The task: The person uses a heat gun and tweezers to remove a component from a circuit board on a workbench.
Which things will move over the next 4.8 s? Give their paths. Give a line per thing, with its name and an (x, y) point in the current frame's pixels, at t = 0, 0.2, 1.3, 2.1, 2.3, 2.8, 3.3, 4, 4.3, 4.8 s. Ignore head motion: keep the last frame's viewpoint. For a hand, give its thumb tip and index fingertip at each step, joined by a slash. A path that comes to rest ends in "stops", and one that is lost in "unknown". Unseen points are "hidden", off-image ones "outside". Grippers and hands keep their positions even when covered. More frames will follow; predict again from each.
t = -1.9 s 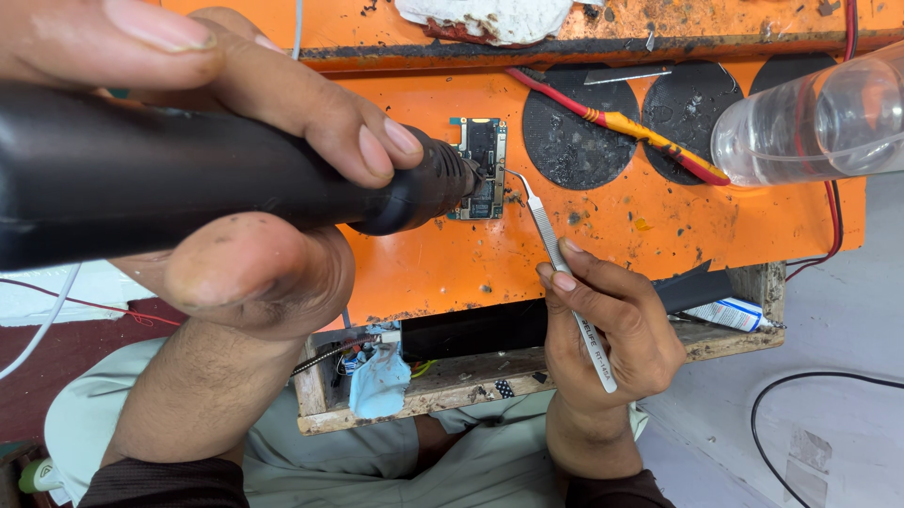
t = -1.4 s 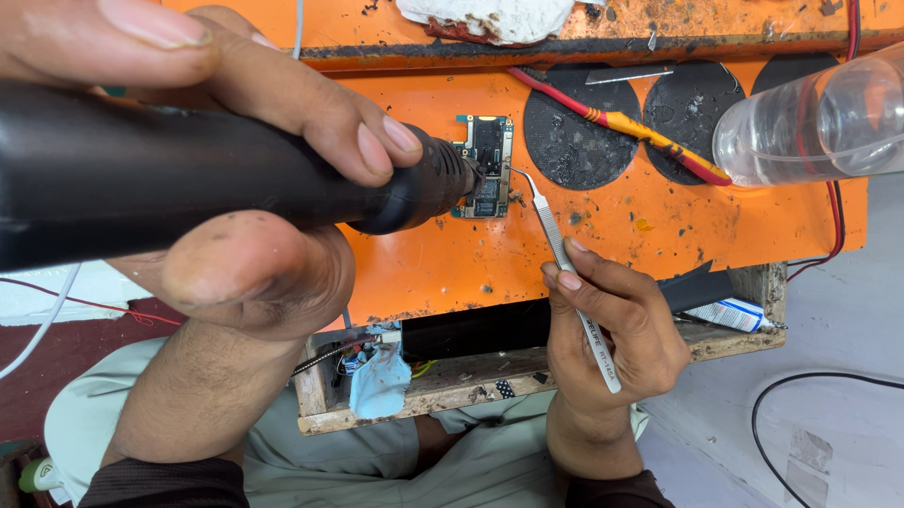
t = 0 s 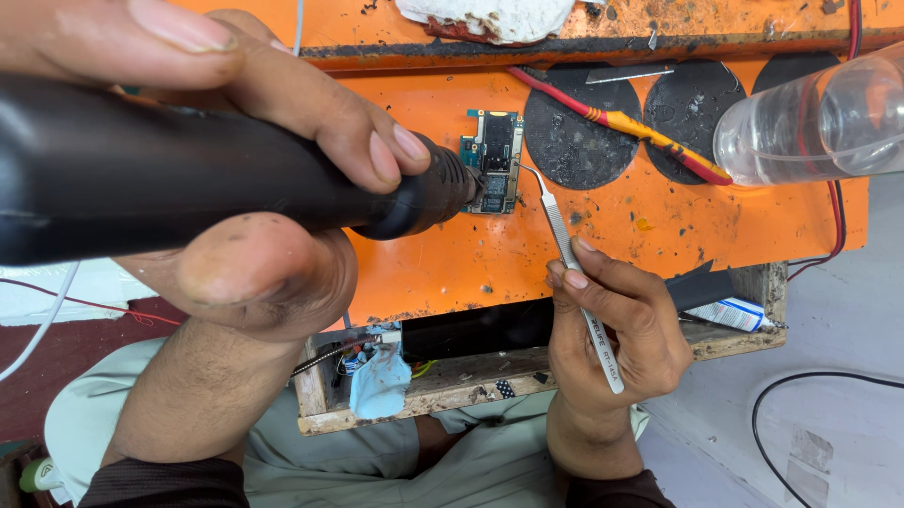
black heat gun: (212, 169) (212, 169) (214, 186) (211, 184) (211, 183) (212, 182) (224, 179) (232, 185) (231, 187) (225, 191)
left hand: (264, 259)/(224, 59) (276, 258)/(222, 61) (278, 272)/(265, 63) (270, 272)/(247, 43) (274, 261)/(248, 53) (269, 263)/(240, 38) (286, 280)/(244, 46) (322, 275)/(289, 66) (320, 276)/(293, 65) (324, 260)/(260, 67)

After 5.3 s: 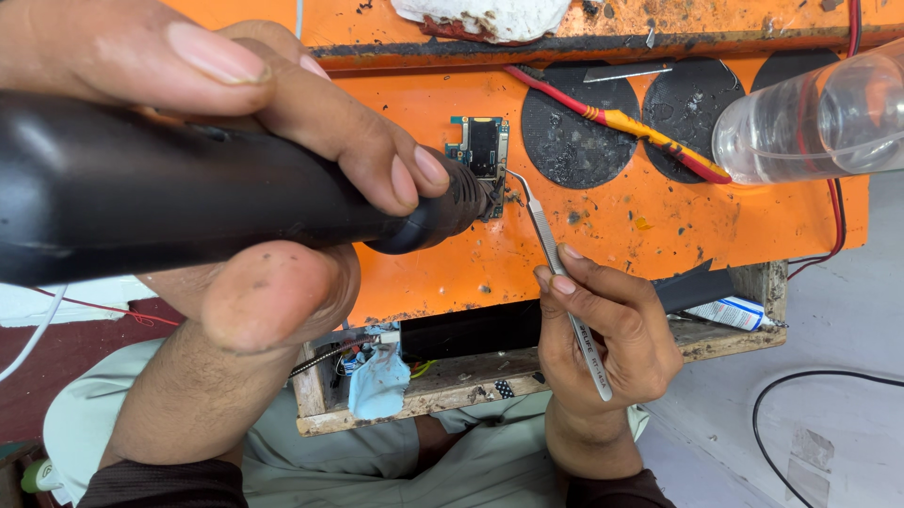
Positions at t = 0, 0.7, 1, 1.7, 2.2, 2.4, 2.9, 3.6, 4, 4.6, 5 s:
black heat gun: (226, 190) (224, 183) (225, 172) (218, 169) (218, 168) (217, 170) (216, 173) (221, 170) (221, 169) (223, 174) (217, 176)
curved metal tweezers: (564, 286) (560, 285) (557, 288) (573, 310) (557, 318) (559, 320) (570, 327) (571, 324) (565, 320) (551, 322) (552, 313)
small phone circuit board: (477, 168) (477, 170) (470, 182) (466, 185) (465, 185) (462, 185) (460, 186) (464, 185) (465, 186) (463, 184) (486, 162)
left hand: (321, 287)/(274, 62) (293, 293)/(246, 54) (291, 255)/(234, 46) (290, 245)/(230, 40) (288, 261)/(237, 46) (280, 254)/(239, 44) (264, 272)/(236, 47) (255, 280)/(240, 62) (256, 282)/(241, 54) (253, 292)/(234, 37) (245, 286)/(209, 41)
right hand: (536, 272)/(563, 284) (534, 267)/(562, 282) (533, 267)/(564, 280) (543, 287)/(583, 303) (523, 293)/(564, 311) (525, 294)/(567, 312) (538, 296)/(579, 321) (543, 290)/(579, 319) (534, 291)/(572, 316) (523, 291)/(559, 310) (525, 286)/(555, 310)

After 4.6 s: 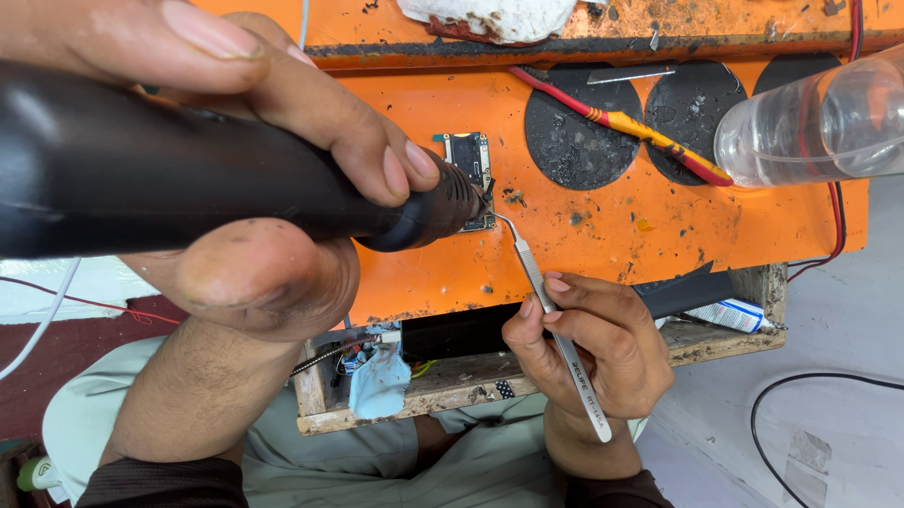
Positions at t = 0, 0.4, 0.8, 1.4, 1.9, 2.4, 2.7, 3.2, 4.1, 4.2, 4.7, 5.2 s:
black heat gun: (223, 171) (218, 172) (218, 175) (215, 167) (216, 160) (209, 162) (212, 166) (214, 163) (213, 147) (212, 144) (210, 135) (211, 165)
curved metal tweezers: (554, 322) (554, 313) (586, 302) (599, 287) (599, 287) (593, 282) (581, 295) (574, 301) (572, 293) (573, 291) (562, 286) (566, 288)
small phone circuit board: (466, 182) (490, 160) (487, 162) (487, 162) (487, 162) (487, 162) (482, 162) (485, 158) (483, 158) (483, 158) (453, 152) (463, 155)
left hand: (253, 290)/(236, 32) (245, 284)/(210, 36) (254, 272)/(228, 48) (268, 279)/(249, 47) (247, 289)/(242, 40) (250, 288)/(253, 47) (248, 287)/(255, 43) (250, 299)/(242, 42) (258, 262)/(232, 64) (261, 256)/(231, 61) (269, 242)/(231, 49) (233, 295)/(244, 59)
right hand: (525, 290)/(562, 310) (527, 286)/(557, 310) (562, 284)/(589, 298) (577, 273)/(606, 270) (582, 278)/(608, 279) (571, 271)/(600, 270) (552, 274)/(579, 278) (544, 276)/(572, 286) (542, 274)/(571, 284) stops

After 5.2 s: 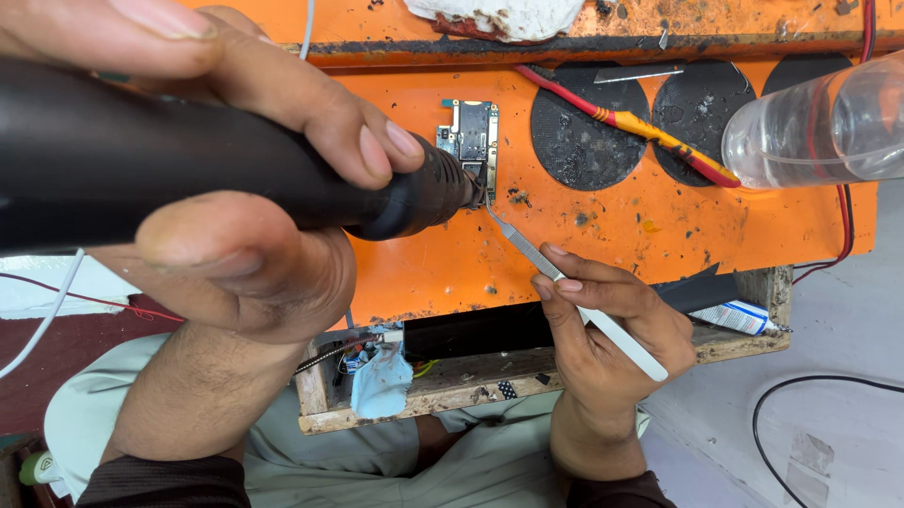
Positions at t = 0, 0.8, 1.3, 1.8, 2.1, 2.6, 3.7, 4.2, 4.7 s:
black heat gun: (215, 162) (214, 178) (218, 186) (212, 179) (210, 173) (214, 172) (207, 161) (203, 159) (207, 153)
left hand: (236, 295)/(249, 55) (206, 312)/(331, 155) (196, 343)/(325, 160) (194, 341)/(331, 157) (208, 311)/(329, 147) (208, 322)/(309, 104) (181, 297)/(285, 111) (179, 287)/(294, 115) (203, 272)/(268, 93)

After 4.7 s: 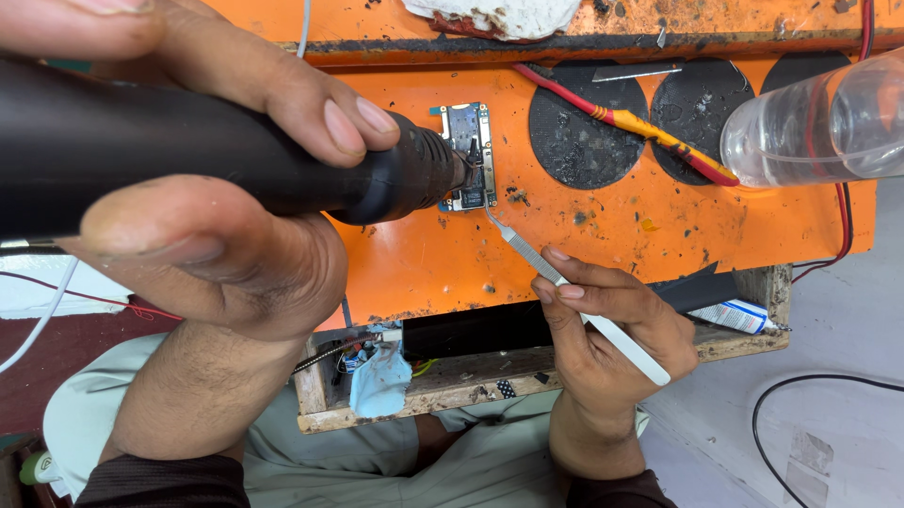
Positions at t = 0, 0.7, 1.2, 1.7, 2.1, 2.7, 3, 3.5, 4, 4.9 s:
left hand: (205, 267)/(268, 89) (224, 270)/(242, 59) (255, 251)/(210, 51) (280, 244)/(183, 29) (289, 242)/(200, 56) (257, 233)/(216, 53) (217, 283)/(253, 70) (270, 254)/(204, 39) (268, 243)/(205, 56) (285, 213)/(225, 55)

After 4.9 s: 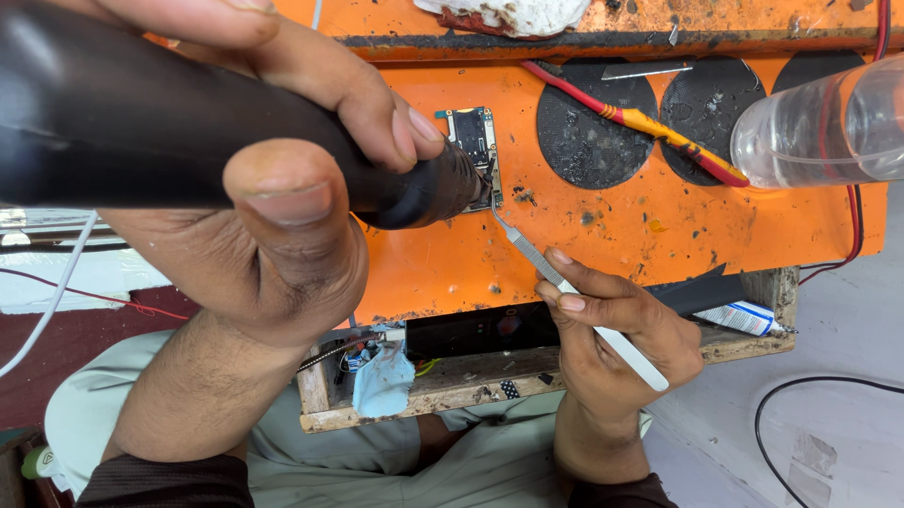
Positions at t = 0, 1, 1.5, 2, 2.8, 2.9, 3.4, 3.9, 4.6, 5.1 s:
black heat gun: (226, 133) (225, 129) (228, 139) (227, 165) (210, 158) (209, 157) (198, 145) (197, 141) (203, 140) (210, 146)
curved metal tweezers: (575, 298) (572, 303) (574, 301) (573, 303) (604, 283) (601, 280) (600, 274) (597, 279) (589, 286) (587, 286)
small phone circuit board: (472, 159) (474, 161) (476, 161) (475, 165) (467, 179) (467, 179) (460, 181) (461, 180) (460, 182) (465, 174)
left hand: (304, 209)/(241, 50) (308, 192)/(237, 48) (288, 221)/(226, 39) (222, 272)/(316, 137) (258, 247)/(177, 49) (258, 244)/(173, 42) (261, 248)/(223, 55) (266, 233)/(221, 37) (268, 254)/(229, 43) (270, 268)/(179, 22)
right hand: (554, 281)/(573, 301) (549, 283)/(568, 304) (550, 280)/(571, 304) (548, 283)/(573, 305) (579, 273)/(620, 268) (575, 268)/(617, 262) (572, 262)/(615, 250) (571, 266)/(608, 259) (562, 270)/(592, 275) (560, 266)/(589, 276)

